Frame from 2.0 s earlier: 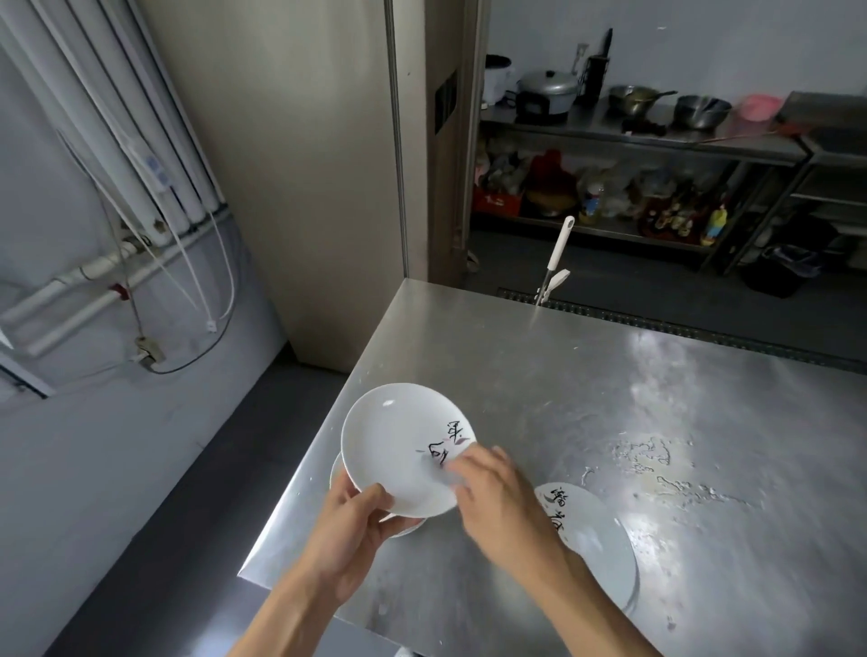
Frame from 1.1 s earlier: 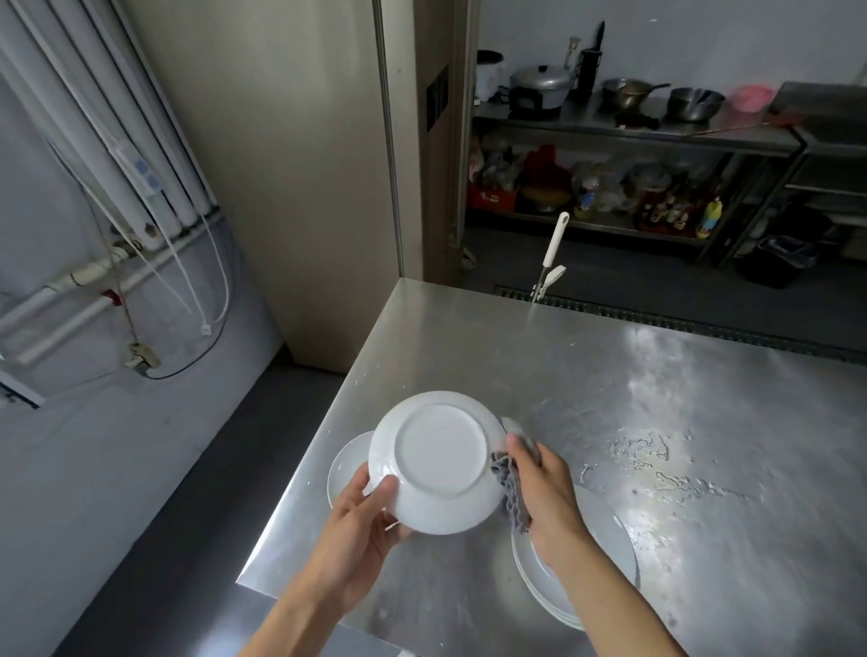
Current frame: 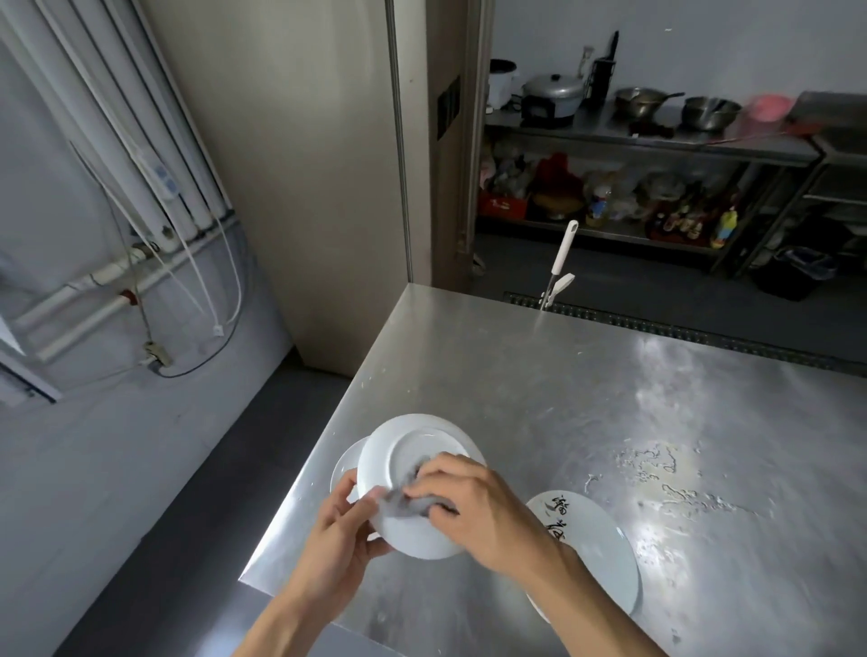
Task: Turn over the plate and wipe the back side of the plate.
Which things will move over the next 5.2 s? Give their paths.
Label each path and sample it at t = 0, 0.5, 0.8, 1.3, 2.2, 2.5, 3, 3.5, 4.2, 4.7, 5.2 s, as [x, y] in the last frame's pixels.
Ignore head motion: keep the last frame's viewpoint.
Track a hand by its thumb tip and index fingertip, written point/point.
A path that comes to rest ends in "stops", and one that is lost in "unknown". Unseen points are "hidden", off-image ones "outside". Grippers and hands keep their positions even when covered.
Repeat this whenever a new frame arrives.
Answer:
white plate with calligraphy: [421, 485] [430, 513] [425, 509] [405, 456] [434, 524] [406, 478] [414, 465] [403, 482] [393, 465] [391, 484] [483, 494]
gray cloth: [410, 500] [432, 445] [427, 443] [458, 431] [479, 451] [468, 458] [471, 439] [470, 465] [422, 480] [471, 484] [542, 577]
left hand: [388, 494]/[394, 472] [395, 508]/[404, 477] [388, 507]/[397, 475] [366, 481]/[370, 454] [398, 488]/[412, 465] [364, 465]/[381, 445] [378, 469]/[384, 449] [360, 471]/[377, 455] [365, 474]/[378, 450] [361, 475]/[365, 446] [418, 505]/[411, 484]
right hand: [440, 501]/[408, 485] [472, 458]/[432, 440] [467, 457]/[424, 436] [488, 450]/[458, 423] [489, 461]/[469, 443] [482, 474]/[459, 450] [470, 452]/[462, 428] [478, 480]/[459, 455] [420, 512]/[399, 486] [441, 536]/[440, 478] [527, 499]/[531, 518]

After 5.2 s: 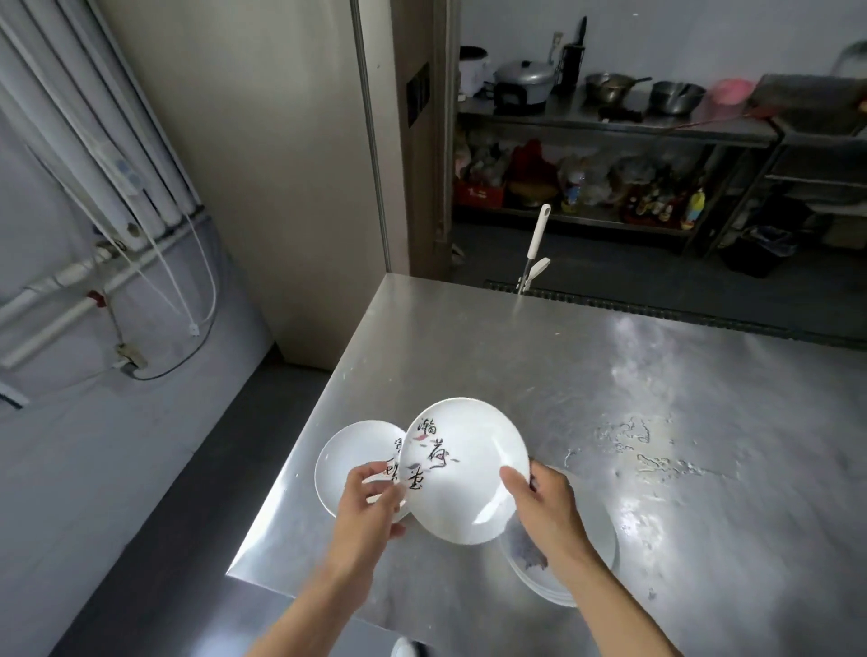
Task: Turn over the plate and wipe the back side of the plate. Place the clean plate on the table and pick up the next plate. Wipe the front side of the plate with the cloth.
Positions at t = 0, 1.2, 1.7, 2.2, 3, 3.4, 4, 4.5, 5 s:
white plate with calligraphy: [463, 470] [533, 499] stops
white plate with calligraphy: [363, 465] [363, 465] [363, 465] [367, 467] [425, 395] [455, 410] [418, 437] [367, 442] [385, 391]
gray cloth: [523, 545] [588, 505] [406, 478] [395, 482] [432, 371] [450, 393] [393, 436] [410, 430] [419, 371]
left hand: [401, 485]/[393, 466] [465, 522]/[467, 503] [334, 505]/[318, 482] [332, 491]/[328, 485] [388, 411]/[387, 357] [412, 435]/[409, 373] [380, 478]/[368, 409] [331, 509]/[319, 419] [354, 450]/[335, 366]
right hand: [506, 472]/[511, 491] [588, 504]/[589, 497] [425, 485]/[416, 469] [408, 479]/[400, 471] [438, 363]/[429, 350] [459, 398]/[437, 385] [419, 447]/[393, 446] [436, 430]/[414, 423] [442, 380]/[417, 370]

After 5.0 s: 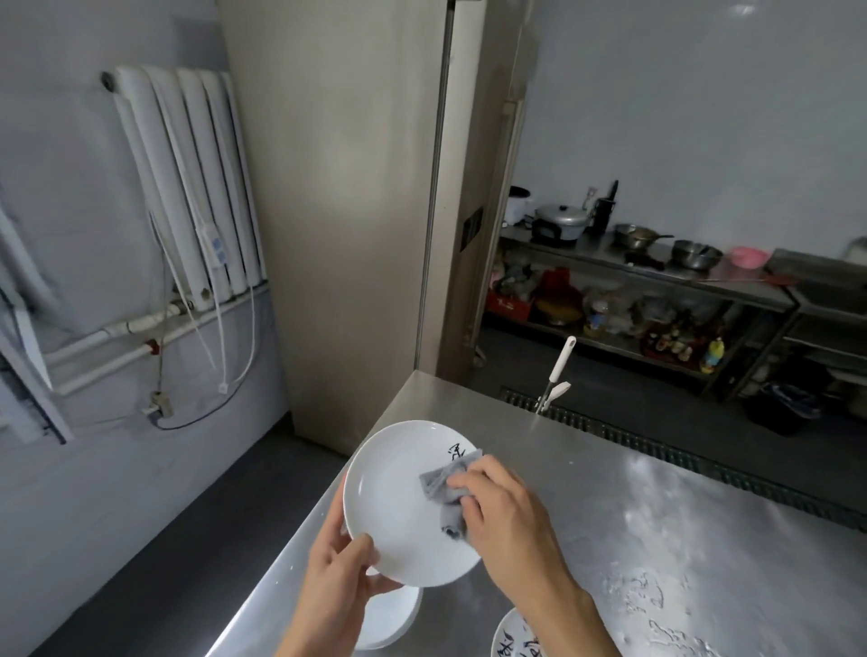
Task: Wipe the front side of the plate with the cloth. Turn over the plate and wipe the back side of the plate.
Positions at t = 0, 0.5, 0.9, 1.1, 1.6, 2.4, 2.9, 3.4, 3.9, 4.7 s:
white plate with calligraphy: [415, 503] [445, 519] [449, 483] [437, 472] [438, 469] [432, 453] [458, 503] [432, 459] [436, 438] [440, 486]
gray cloth: [448, 489] [479, 479] [492, 459] [482, 461] [479, 461] [487, 454] [495, 455] [488, 449] [427, 494] [512, 492]
left hand: [379, 558]/[375, 469] [396, 480]/[410, 466] [394, 482]/[423, 443] [386, 482]/[412, 439] [401, 485]/[408, 435] [397, 485]/[409, 437] [403, 506]/[420, 460] [394, 493]/[410, 456] [410, 478]/[424, 452] [415, 482]/[384, 424]
right hand: [468, 501]/[447, 488] [500, 483]/[475, 470] [510, 465]/[487, 452] [504, 467]/[481, 456] [497, 470]/[476, 458] [501, 452]/[483, 443] [511, 456]/[492, 443] [506, 455]/[482, 448] [443, 486]/[425, 466] [495, 484]/[507, 466]

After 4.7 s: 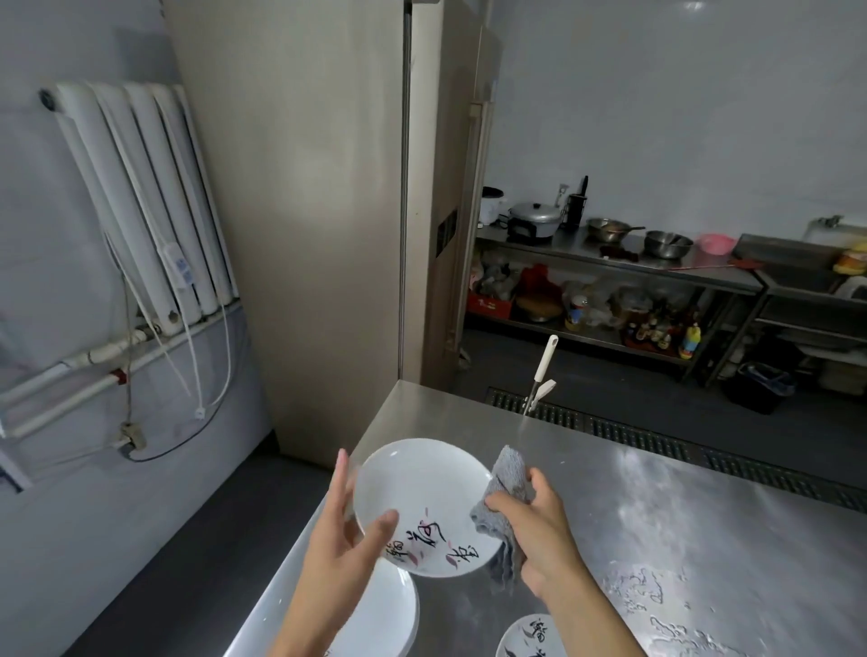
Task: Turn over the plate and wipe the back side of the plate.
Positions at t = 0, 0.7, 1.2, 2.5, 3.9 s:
white plate with calligraphy: [428, 507] [421, 501] [398, 513] [380, 514] [396, 525]
gray cloth: [503, 508] [403, 500] [409, 507] [437, 471] [452, 470]
left hand: [400, 509]/[363, 449] [403, 511]/[416, 507] [375, 521]/[393, 506] [334, 531]/[359, 509] [355, 510]/[370, 486]
right hand: [485, 501]/[496, 481] [412, 515]/[406, 496] [429, 510]/[406, 490] [447, 474]/[432, 458] [452, 477]/[446, 461]

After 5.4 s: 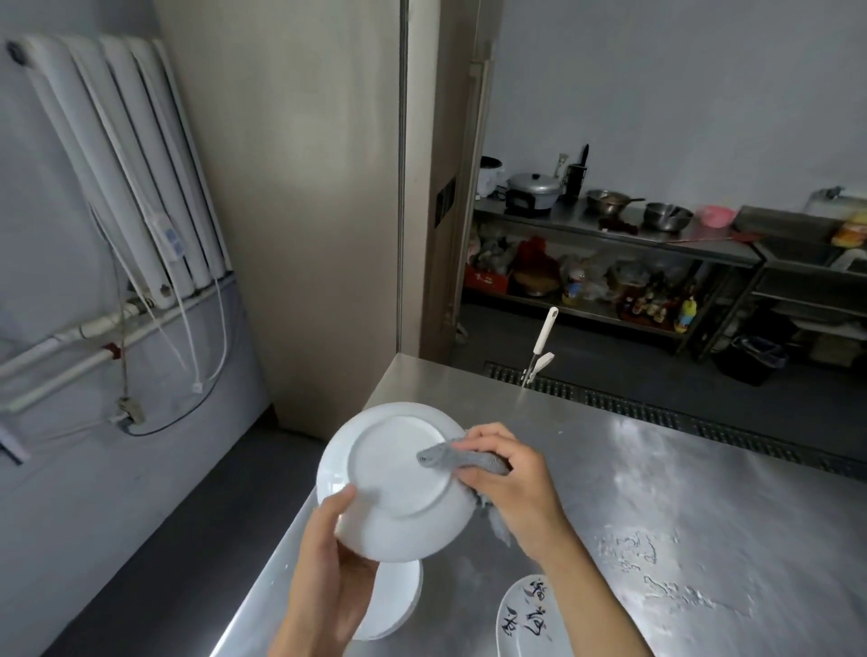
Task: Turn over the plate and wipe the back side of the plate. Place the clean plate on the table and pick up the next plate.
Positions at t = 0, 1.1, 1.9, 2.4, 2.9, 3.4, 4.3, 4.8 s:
white plate with calligraphy: [397, 481] [382, 469] [430, 459] [513, 533] [565, 631] [549, 627] stops
white plate with calligraphy: [387, 596] [387, 596] [387, 596] [387, 596] [387, 596] [387, 596] [357, 550] [369, 494]
gray cloth: [461, 462] [416, 482] [493, 455] [579, 517] [620, 622] [489, 545] [403, 549] [383, 510]
left hand: [359, 484]/[393, 470] [362, 475]/[383, 466] [359, 480]/[343, 459] [451, 555]/[470, 518] [491, 634]/[518, 608] [377, 575]/[365, 546] [329, 595]/[337, 554] [349, 531]/[362, 491]
right hand: [452, 468]/[451, 448] [431, 489]/[414, 465] [466, 460]/[471, 433] [558, 529]/[572, 506] [621, 648]/[617, 628] [489, 563]/[491, 545] [410, 563]/[404, 544] [399, 518]/[385, 501]

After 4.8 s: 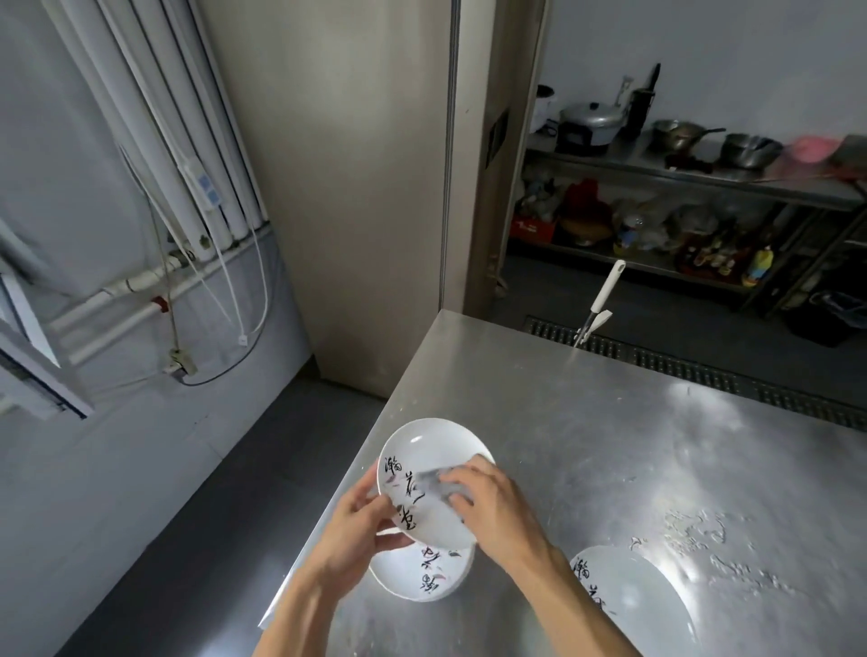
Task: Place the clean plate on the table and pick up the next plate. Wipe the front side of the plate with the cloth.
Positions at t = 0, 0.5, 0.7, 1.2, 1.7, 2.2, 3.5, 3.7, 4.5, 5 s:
white plate with calligraphy: [436, 484] [438, 495] [467, 515] [458, 485] [500, 552] [458, 486] [461, 512] [476, 536] [451, 482] [469, 498]
gray cloth: [439, 484] [449, 477] [449, 439] [480, 454] [507, 463] [499, 477] [497, 480] [507, 483] [499, 478] [542, 566]
left hand: [406, 508]/[418, 465] [393, 523]/[406, 460] [406, 530]/[426, 457] [403, 513]/[411, 436] [423, 521]/[438, 483] [403, 500]/[422, 455] [416, 532]/[427, 467] [406, 513]/[423, 486] [425, 504]/[422, 436] [436, 474]/[417, 455]
right hand: [456, 493]/[441, 474] [470, 488]/[446, 466] [467, 457]/[450, 433] [504, 456]/[479, 441] [525, 467]/[501, 459] [509, 480]/[491, 465] [504, 494]/[494, 477] [521, 492]/[505, 477] [492, 486]/[488, 464] [499, 506]/[482, 513]

